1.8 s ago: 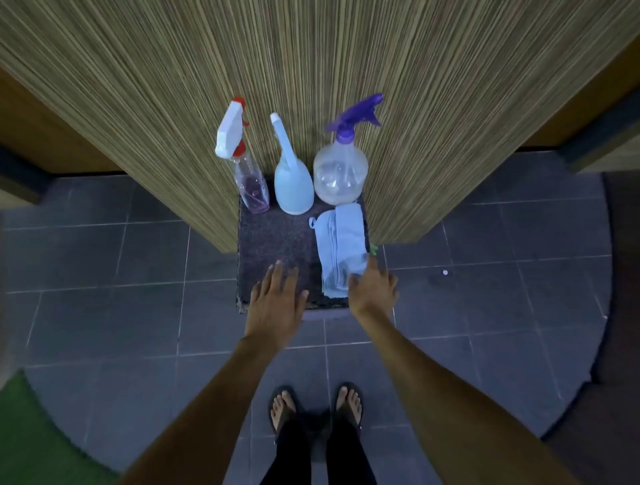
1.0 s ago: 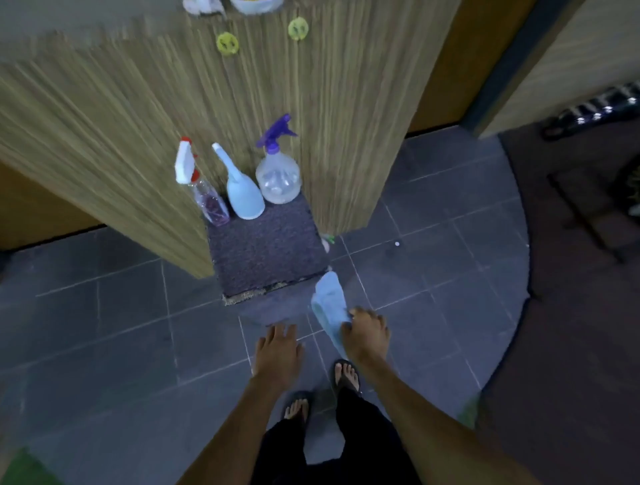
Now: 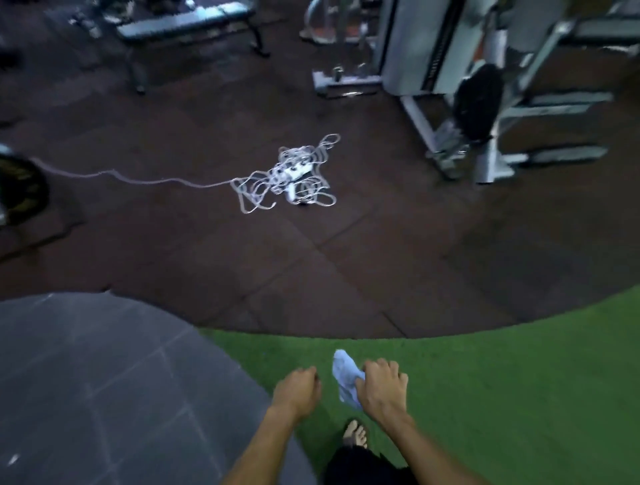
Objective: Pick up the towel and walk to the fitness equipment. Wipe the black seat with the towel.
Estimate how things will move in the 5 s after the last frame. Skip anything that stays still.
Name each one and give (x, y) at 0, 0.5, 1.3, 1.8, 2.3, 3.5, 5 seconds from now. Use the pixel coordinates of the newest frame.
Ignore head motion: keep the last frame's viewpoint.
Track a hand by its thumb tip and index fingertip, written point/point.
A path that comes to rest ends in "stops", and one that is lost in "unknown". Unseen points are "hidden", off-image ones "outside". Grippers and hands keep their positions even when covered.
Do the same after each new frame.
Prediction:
light blue towel: (348, 377) (507, 290) outside outside outside (614, 38) (535, 78)
left hand: (319, 379)/(315, 380) (480, 281)/(472, 285) outside outside outside (616, 43)/(608, 48) (551, 82)/(544, 84)
right hand: (359, 374)/(364, 372) (530, 294)/(525, 293) outside outside outside (620, 31)/(614, 35) (535, 79)/(525, 75)

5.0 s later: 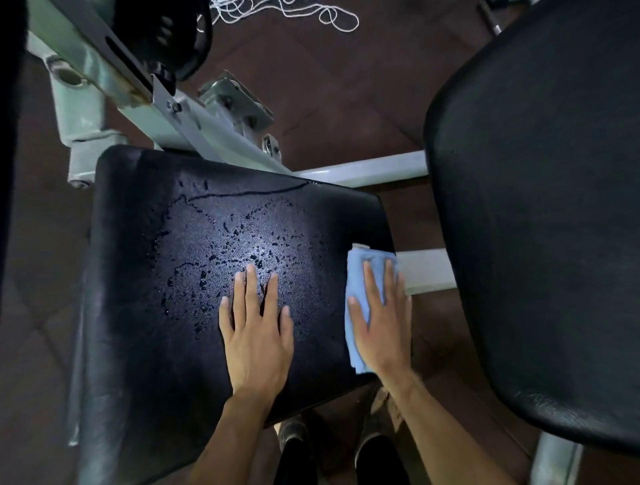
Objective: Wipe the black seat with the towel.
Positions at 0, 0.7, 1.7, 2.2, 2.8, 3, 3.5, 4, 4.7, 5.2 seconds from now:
light blue towel: (370, 309) (346, 235) (362, 271) (297, 304) (282, 227) (239, 247) (220, 226) (211, 222) (172, 196) (239, 282)
left hand: (281, 311)/(268, 279) (286, 306)/(271, 273) (275, 307)/(267, 273) (267, 299)/(255, 270) (293, 205)/(281, 180) (250, 230)/(232, 202) (240, 211)/(211, 182) (233, 212)/(202, 178) (191, 182)/(155, 156) (252, 271)/(232, 237)
right hand: (355, 298)/(373, 264) (325, 223)/(333, 196) (344, 256)/(351, 230) (338, 270)/(336, 244) (340, 265)/(346, 235) (339, 264)/(345, 235) (324, 256)/(328, 228) (304, 253)/(309, 224) (306, 261)/(307, 231) (306, 265)/(309, 235)

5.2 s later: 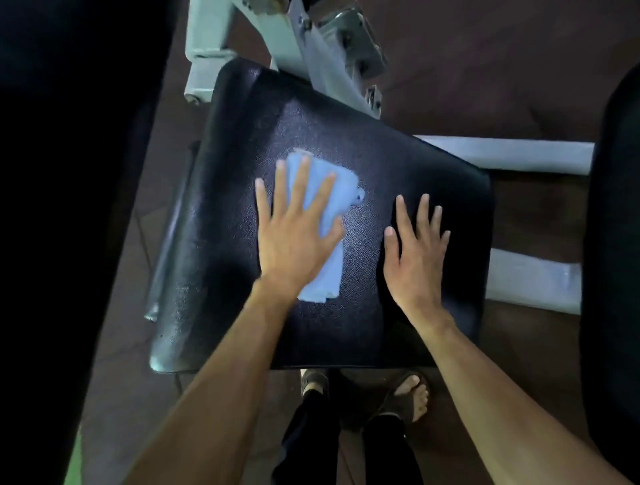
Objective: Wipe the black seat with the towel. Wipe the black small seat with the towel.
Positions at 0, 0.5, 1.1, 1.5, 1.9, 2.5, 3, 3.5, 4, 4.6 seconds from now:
light blue towel: (320, 226) (322, 293) (374, 315) (391, 305) (449, 251) (418, 260) (414, 270) (417, 356) outside hidden
left hand: (335, 219)/(325, 179) (347, 286)/(339, 242) (404, 314)/(396, 272) (338, 260)/(346, 226) (341, 265)/(347, 227) (342, 265)/(348, 227) (342, 265)/(348, 229) (345, 387)/(356, 341) outside unknown
right hand: (390, 230)/(402, 199) (386, 264)/(397, 232) (437, 305)/(445, 274) (358, 276)/(397, 249) (435, 219)/(465, 197) (396, 233)/(416, 204) (393, 283)/(421, 275) (414, 397)/(436, 384) outside unknown

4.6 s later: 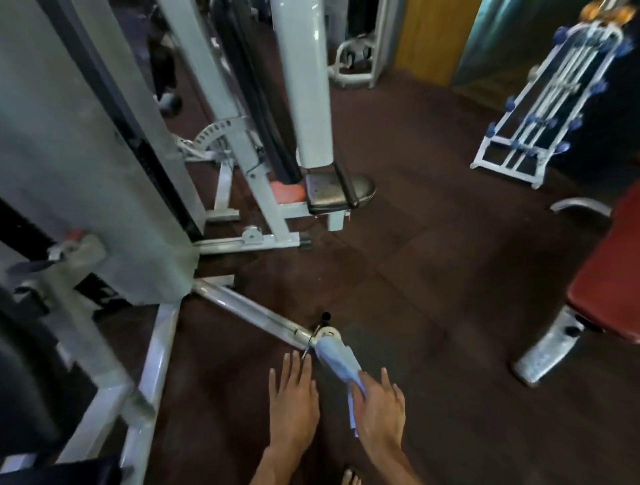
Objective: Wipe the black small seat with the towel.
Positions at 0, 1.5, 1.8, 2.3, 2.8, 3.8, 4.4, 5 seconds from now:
light blue towel: (343, 368) (381, 160) (362, 167) (356, 179) (345, 185) (345, 177) (326, 181) (319, 185)
left hand: (312, 391)/(311, 381) (360, 166)/(354, 162) (345, 174)/(340, 172) (335, 179)/(329, 177) (327, 180)/(321, 177) (329, 182)/(325, 179) (331, 178)/(327, 173) (326, 184)/(321, 178)
right hand: (353, 385)/(355, 379) (387, 160)/(388, 165) (363, 168)/(365, 172) (350, 179)/(353, 172) (341, 185)/(342, 177) (346, 176)/(348, 170) (359, 179)/(360, 173) (359, 179)/(360, 173)

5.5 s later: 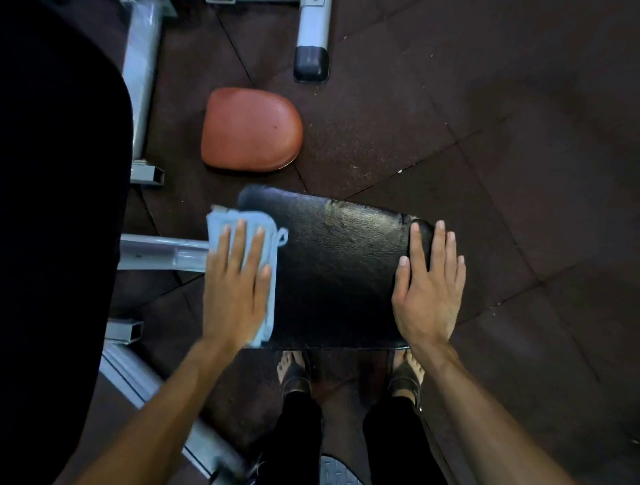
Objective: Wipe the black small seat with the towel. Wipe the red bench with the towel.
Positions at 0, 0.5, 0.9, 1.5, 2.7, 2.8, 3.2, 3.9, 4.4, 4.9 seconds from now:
light blue towel: (243, 276) (320, 238) (374, 297) (396, 249) (578, 382) outside outside outside outside outside
left hand: (262, 266)/(254, 230) (338, 229)/(338, 195) (369, 283)/(363, 240) (295, 264)/(295, 230) (538, 414)/(525, 351) outside unknown
right hand: (408, 261)/(423, 229) (419, 263)/(425, 230) (423, 260)/(434, 229) (368, 237)/(388, 201) (582, 450)/(609, 421) outside outside outside outside outside

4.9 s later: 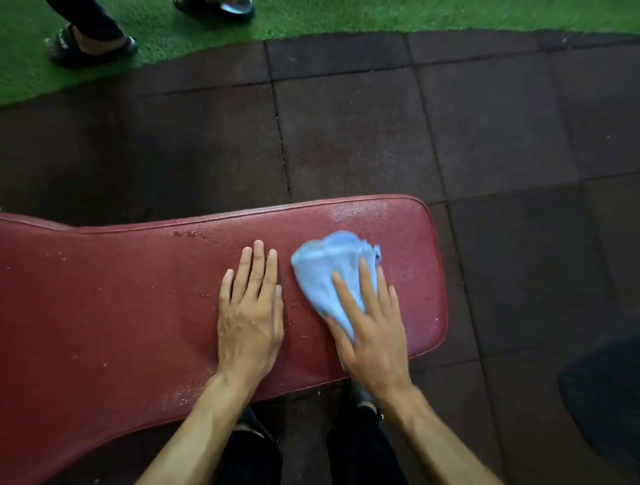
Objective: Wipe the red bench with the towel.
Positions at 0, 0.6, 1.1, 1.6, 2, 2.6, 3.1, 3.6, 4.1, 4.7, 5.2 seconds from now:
light blue towel: (338, 281) (376, 292) (362, 300) (291, 318) (301, 280) (244, 270) (199, 268) (171, 288) (151, 317) (73, 330) (15, 382)
left hand: (273, 289)/(267, 254) (272, 288)/(267, 252) (257, 290)/(252, 256) (241, 296)/(234, 261) (338, 266)/(327, 227) (267, 263)/(264, 223) (224, 258)/(218, 219) (197, 283)/(199, 242) (185, 303)/(186, 261) (105, 319)/(110, 275) (61, 368)/(62, 319)
right hand: (332, 318)/(339, 276) (366, 318)/(376, 279) (346, 327)/(363, 286) (295, 329)/(310, 281) (363, 266)/(375, 232) (360, 266)/(374, 231) (308, 272)/(316, 237) (270, 276)/(277, 240) (259, 277)/(272, 240) (171, 307)/(176, 264) (164, 308)/(171, 265)

